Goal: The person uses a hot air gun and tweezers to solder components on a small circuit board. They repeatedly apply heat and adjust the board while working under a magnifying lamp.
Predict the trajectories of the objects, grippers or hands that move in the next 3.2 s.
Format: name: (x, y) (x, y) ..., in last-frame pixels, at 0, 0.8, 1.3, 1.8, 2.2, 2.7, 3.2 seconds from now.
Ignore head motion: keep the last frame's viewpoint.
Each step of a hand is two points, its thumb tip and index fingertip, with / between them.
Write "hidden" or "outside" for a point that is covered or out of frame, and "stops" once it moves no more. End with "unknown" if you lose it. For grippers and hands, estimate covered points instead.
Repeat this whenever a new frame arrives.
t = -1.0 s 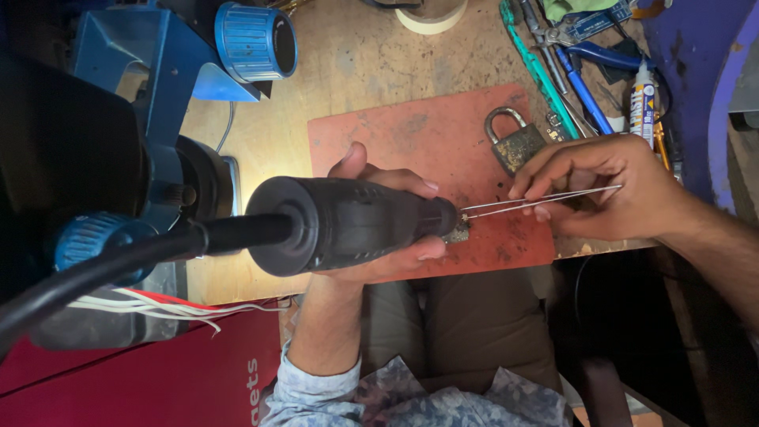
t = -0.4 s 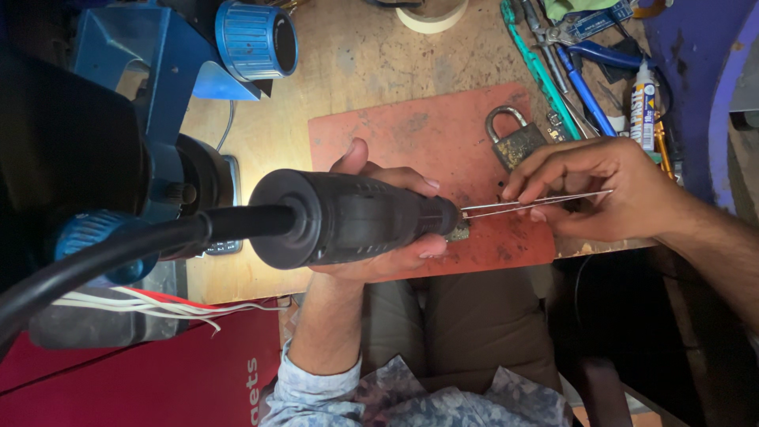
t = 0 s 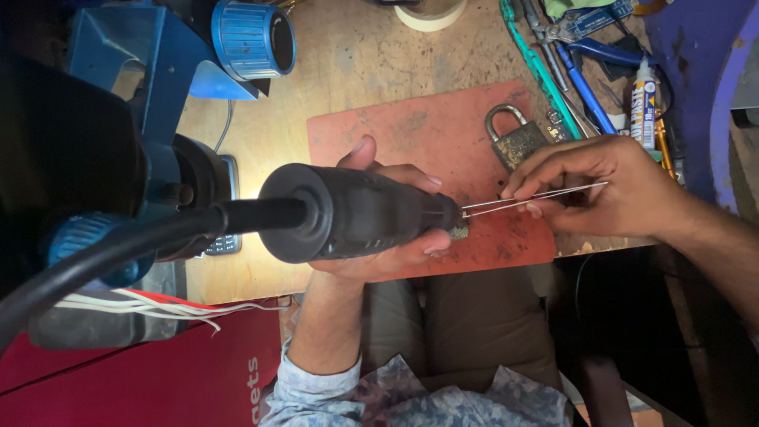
black hot air gun: (358, 213) (370, 220) (371, 229) (375, 230) (377, 232) (378, 232) (380, 239)
left hand: (449, 230)/(363, 141) (454, 247)/(386, 143) (453, 256)/(388, 151) (455, 259)/(396, 153) (459, 257)/(403, 161) (458, 261)/(399, 157) (462, 255)/(415, 169)

